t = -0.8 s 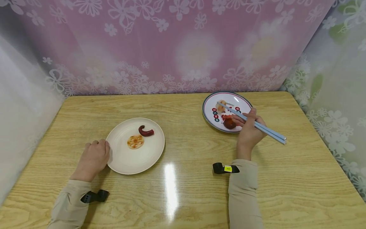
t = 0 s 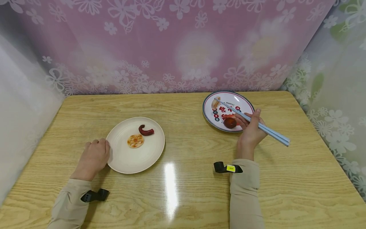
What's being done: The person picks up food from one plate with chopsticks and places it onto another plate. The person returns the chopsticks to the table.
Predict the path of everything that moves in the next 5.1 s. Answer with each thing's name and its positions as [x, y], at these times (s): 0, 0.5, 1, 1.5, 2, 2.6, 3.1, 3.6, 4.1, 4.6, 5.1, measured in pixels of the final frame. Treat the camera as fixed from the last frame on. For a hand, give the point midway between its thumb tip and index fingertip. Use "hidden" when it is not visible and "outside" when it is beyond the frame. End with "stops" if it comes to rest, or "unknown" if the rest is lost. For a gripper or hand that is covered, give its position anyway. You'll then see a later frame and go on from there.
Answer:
light blue chopsticks: [254, 122] [248, 120] [243, 118] [236, 117] [229, 116] [218, 117] [205, 120] [194, 124] [188, 126] [184, 129] [182, 130]
pale lotus root slice: [216, 102] [210, 102] [204, 102] [196, 104] [188, 107] [176, 113] [164, 124] [156, 133] [153, 139] [152, 143] [152, 144]
right hand: [257, 110] [252, 108] [247, 108] [239, 107] [230, 107] [219, 108] [205, 112] [192, 116] [185, 120] [180, 123] [178, 125]

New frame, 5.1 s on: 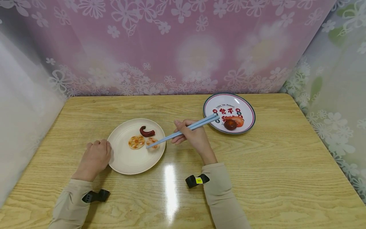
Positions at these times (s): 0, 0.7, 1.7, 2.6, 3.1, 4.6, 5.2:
light blue chopsticks: [183, 132] [181, 134] [185, 131] [215, 124] [237, 122] [269, 127] [263, 126]
right hand: [179, 126] [177, 129] [179, 129] [208, 118] [230, 116] [260, 117] [257, 118]

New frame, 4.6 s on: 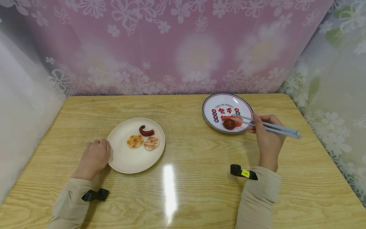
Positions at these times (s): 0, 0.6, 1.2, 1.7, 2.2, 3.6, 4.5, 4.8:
light blue chopsticks: [267, 126] [262, 125] [258, 127] [263, 129] [269, 131] [268, 129] [259, 125] [253, 123]
orange shrimp: [236, 120] [235, 118] [233, 116] [235, 115] [239, 112] [232, 106] [222, 105] [217, 104]
brown mushroom cap: [229, 124] [229, 124] [226, 122] [226, 120] stops
right hand: [258, 116] [256, 117] [255, 117] [262, 117] [272, 118] [271, 117] [261, 112] [256, 111]

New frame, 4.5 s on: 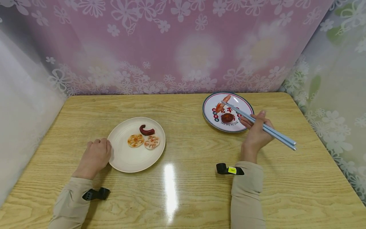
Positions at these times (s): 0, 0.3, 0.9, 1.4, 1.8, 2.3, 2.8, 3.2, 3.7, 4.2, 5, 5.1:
light blue chopsticks: [259, 124] [254, 122] [243, 119] [237, 119] [229, 118] [222, 117] [218, 118] [207, 119] [198, 121] [189, 123] [159, 128] [157, 130]
orange shrimp: [222, 104] [217, 103] [206, 103] [200, 104] [192, 105] [184, 106] [180, 106] [170, 110] [162, 114] [154, 116] [128, 124] [127, 125]
right hand: [261, 111] [256, 110] [245, 107] [238, 107] [229, 106] [221, 106] [216, 107] [204, 109] [196, 111] [187, 112] [155, 120] [154, 121]

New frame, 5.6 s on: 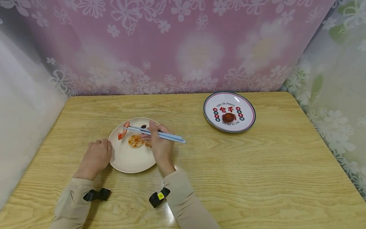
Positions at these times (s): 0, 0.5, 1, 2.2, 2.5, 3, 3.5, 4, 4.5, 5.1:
light blue chopsticks: [155, 134] [157, 134] [155, 137] [154, 136] [151, 138] [154, 136] [159, 136] [166, 132] [191, 125] [225, 126]
orange shrimp: [124, 131] [127, 132] [127, 132] [128, 134] [124, 134] [126, 138] [130, 142] stops
orange-tinted lotus root slice: [136, 141] [136, 141] [136, 141] [136, 141] [133, 142] [137, 143] [141, 147] stops
right hand: [152, 126] [154, 127] [153, 130] [150, 130] [146, 132] [149, 133] [154, 133] [158, 130] [184, 118] [216, 117]

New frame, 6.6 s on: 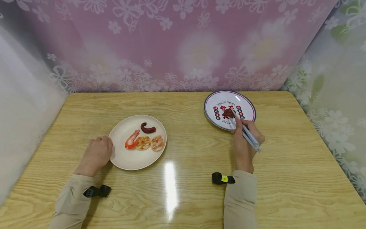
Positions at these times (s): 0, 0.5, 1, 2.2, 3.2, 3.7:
light blue chopsticks: [245, 132] [248, 131] [251, 132] [238, 130] [237, 130] [230, 129]
brown mushroom cap: [229, 113] [234, 111] [234, 112] [221, 110] [215, 110] [204, 109]
right hand: [241, 119] [247, 118] [250, 119] [235, 117] [232, 116] [224, 115]

